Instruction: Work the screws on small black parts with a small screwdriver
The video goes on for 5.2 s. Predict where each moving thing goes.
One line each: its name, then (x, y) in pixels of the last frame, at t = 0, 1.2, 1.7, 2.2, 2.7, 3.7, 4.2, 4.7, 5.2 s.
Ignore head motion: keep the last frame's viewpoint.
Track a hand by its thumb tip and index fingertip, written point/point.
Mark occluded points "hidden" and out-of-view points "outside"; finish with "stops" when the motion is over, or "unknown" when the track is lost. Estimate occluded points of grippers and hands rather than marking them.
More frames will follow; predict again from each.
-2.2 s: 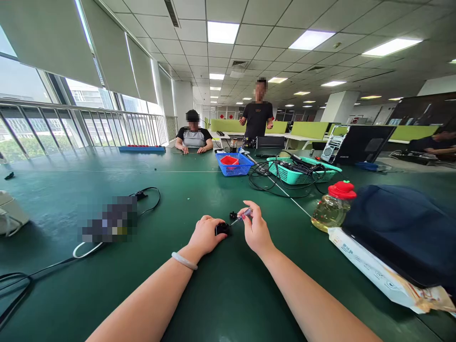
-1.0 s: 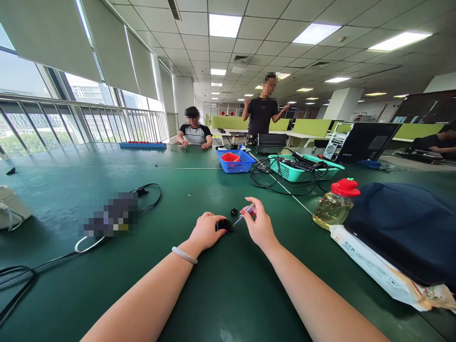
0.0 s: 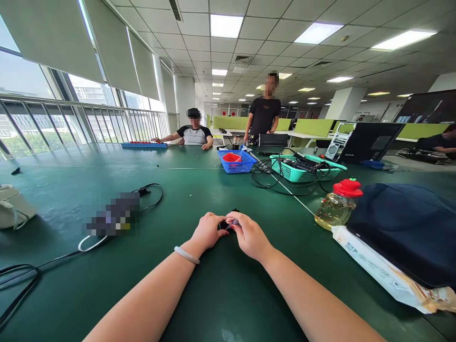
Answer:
small silver screwdriver: (234, 221) (242, 213) (243, 214) (243, 211) (255, 207) (250, 213) (255, 209) (252, 213) (251, 212)
black plastic housing: (224, 225) (227, 224) (229, 223) (227, 220) (223, 225) (222, 226) (223, 229) (177, 250) hidden
small round black part: (236, 211) (236, 211) (236, 211) (236, 211) (236, 211) (232, 224) (238, 229) hidden hidden
left hand: (226, 233)/(227, 225) (228, 229)/(232, 219) (224, 224)/(231, 217) (222, 220)/(232, 214) (210, 221)/(215, 216) (226, 226)/(227, 217) (237, 231)/(239, 228) (178, 251)/(186, 246) (123, 255)/(126, 249)
right hand: (234, 224)/(224, 219) (241, 214)/(240, 207) (244, 214)/(240, 208) (244, 211)/(244, 208) (258, 204)/(260, 204) (256, 206)/(258, 205) (263, 204)/(265, 202) (259, 206)/(260, 203) (259, 206)/(259, 203)

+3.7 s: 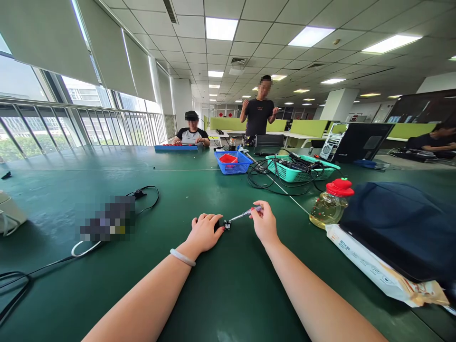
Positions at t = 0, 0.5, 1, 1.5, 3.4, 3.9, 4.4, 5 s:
black plastic housing: (218, 226) (219, 229) (173, 252) hidden hidden hidden hidden hidden
flat black cover plate: hidden hidden hidden hidden hidden (65, 268) (79, 244) (89, 262)
left hand: (222, 226)/(223, 217) (233, 231)/(234, 228) (173, 252)/(182, 247) (117, 258)/(121, 252) (98, 257)/(98, 250) (72, 264)/(68, 259) (76, 259)/(86, 238) (93, 263)/(100, 245)

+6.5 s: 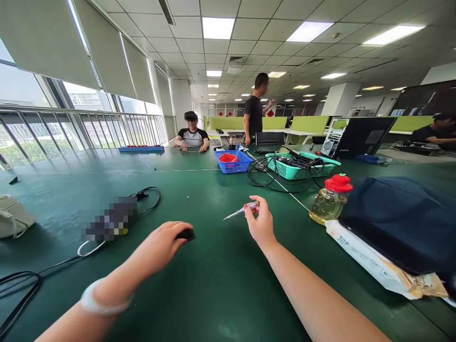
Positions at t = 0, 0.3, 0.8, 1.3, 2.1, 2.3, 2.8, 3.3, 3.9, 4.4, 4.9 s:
small silver screwdriver: (241, 211) (239, 210) (232, 218) (222, 234) (229, 239) (232, 238) (232, 238) (236, 231) (238, 226) (241, 219) (239, 220)
black plastic housing: (186, 234) (224, 222) (222, 224) stops
left hand: (183, 237)/(191, 230) (218, 226)/(228, 213) (222, 229)/(229, 213) (219, 229)/(225, 219) stops
right hand: (246, 205)/(249, 198) (243, 210)/(242, 202) (234, 219)/(227, 211) (220, 235)/(213, 232) (217, 236)/(228, 244) (219, 233)/(227, 243) (221, 232)/(228, 243) (226, 223)/(230, 236) (230, 217)/(233, 232) (241, 207)/(238, 219) (233, 209)/(235, 226)

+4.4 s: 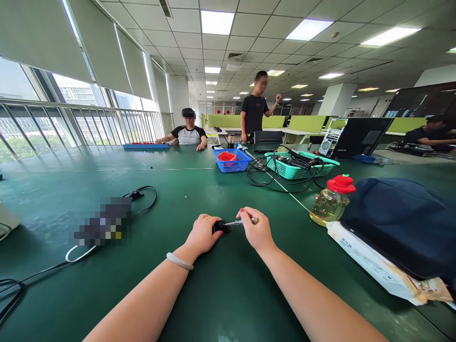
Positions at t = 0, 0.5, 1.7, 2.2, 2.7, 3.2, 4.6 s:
small silver screwdriver: (242, 221) (239, 222) (229, 246) (232, 244) (234, 238) (238, 229) (242, 218)
right hand: (241, 208)/(238, 221) (234, 211)/(235, 228) (218, 243)/(226, 249) (222, 238)/(226, 247) (223, 232)/(229, 243) (230, 221)/(234, 235) (240, 204)/(238, 219)

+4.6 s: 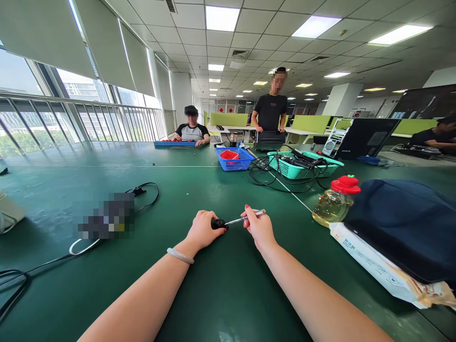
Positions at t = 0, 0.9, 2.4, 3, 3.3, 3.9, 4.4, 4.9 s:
right hand: (243, 204)/(241, 218) (238, 209)/(236, 223) (245, 204)/(241, 219) (243, 207)/(240, 220) (242, 207)/(240, 217) (244, 205)/(248, 211) (239, 208)/(243, 215) (236, 209)/(240, 215)

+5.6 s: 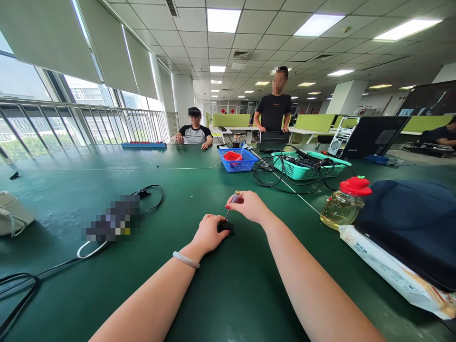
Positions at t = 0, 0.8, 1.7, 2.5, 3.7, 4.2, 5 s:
right hand: (225, 206)/(228, 206) (236, 192)/(238, 181) (240, 193)/(240, 182) (233, 194)/(232, 184) (234, 192)/(236, 184) (229, 194)/(226, 183) (233, 196)/(231, 186)

